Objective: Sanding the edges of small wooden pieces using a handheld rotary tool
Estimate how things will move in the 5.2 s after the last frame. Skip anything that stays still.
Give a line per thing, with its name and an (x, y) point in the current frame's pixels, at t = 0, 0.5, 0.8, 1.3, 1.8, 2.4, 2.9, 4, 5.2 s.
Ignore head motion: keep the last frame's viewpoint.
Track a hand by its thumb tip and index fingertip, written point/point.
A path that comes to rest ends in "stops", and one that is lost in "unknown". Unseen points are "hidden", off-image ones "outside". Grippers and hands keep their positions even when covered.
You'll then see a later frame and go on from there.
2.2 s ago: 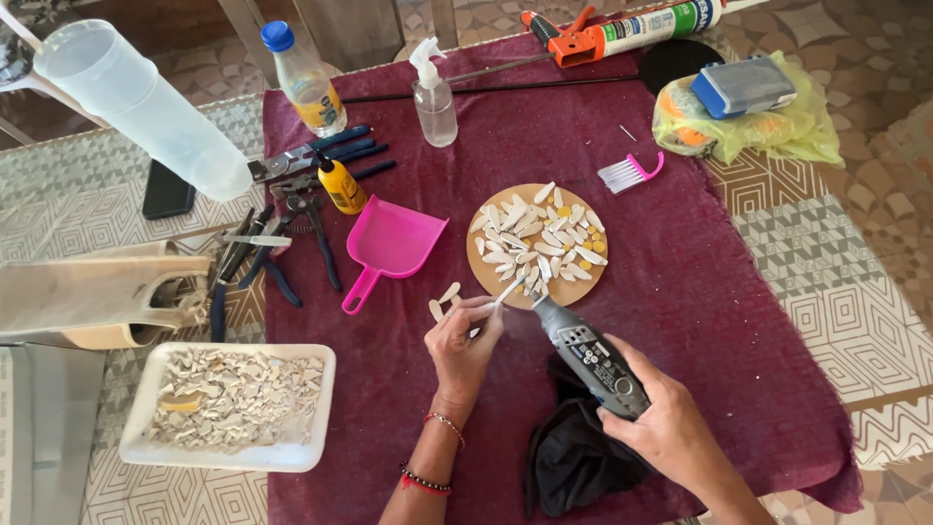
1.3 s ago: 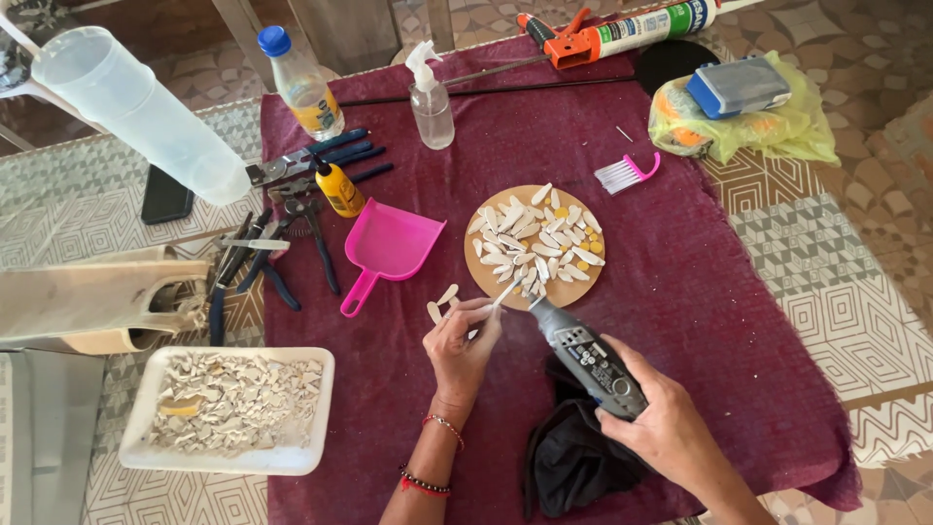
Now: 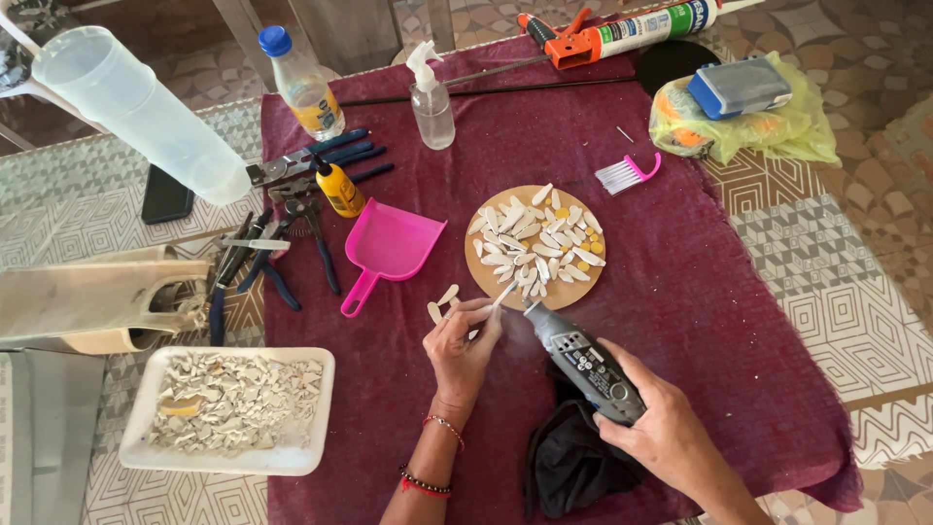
grey and black rotary tool: (589, 366) (597, 358) (586, 368) (593, 361) (605, 350) (595, 357) (588, 360) stops
right hand: (598, 420)/(598, 341) (602, 411)/(608, 333) (596, 422)/(596, 343) (598, 415)/(601, 335) (609, 404)/(617, 327) (594, 403)/(604, 338) (587, 408)/(595, 341) stops

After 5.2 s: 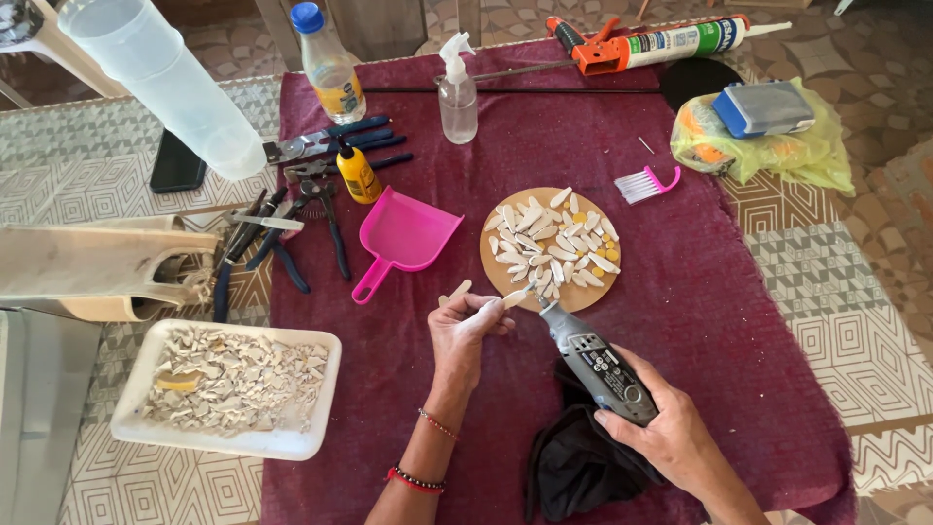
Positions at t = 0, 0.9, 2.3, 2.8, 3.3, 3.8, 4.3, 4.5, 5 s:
small white elongated wooden piece: (515, 298) (509, 296) (515, 303) (513, 302) (512, 300) (500, 284) (514, 288) stops
left hand: (501, 302)/(500, 311) (498, 300)/(496, 307) (504, 305)/(498, 314) (501, 306)/(498, 314) (499, 305)/(496, 314) (495, 295)/(504, 282) (509, 300)/(513, 283) (514, 308)/(514, 290) (508, 305)/(510, 293)

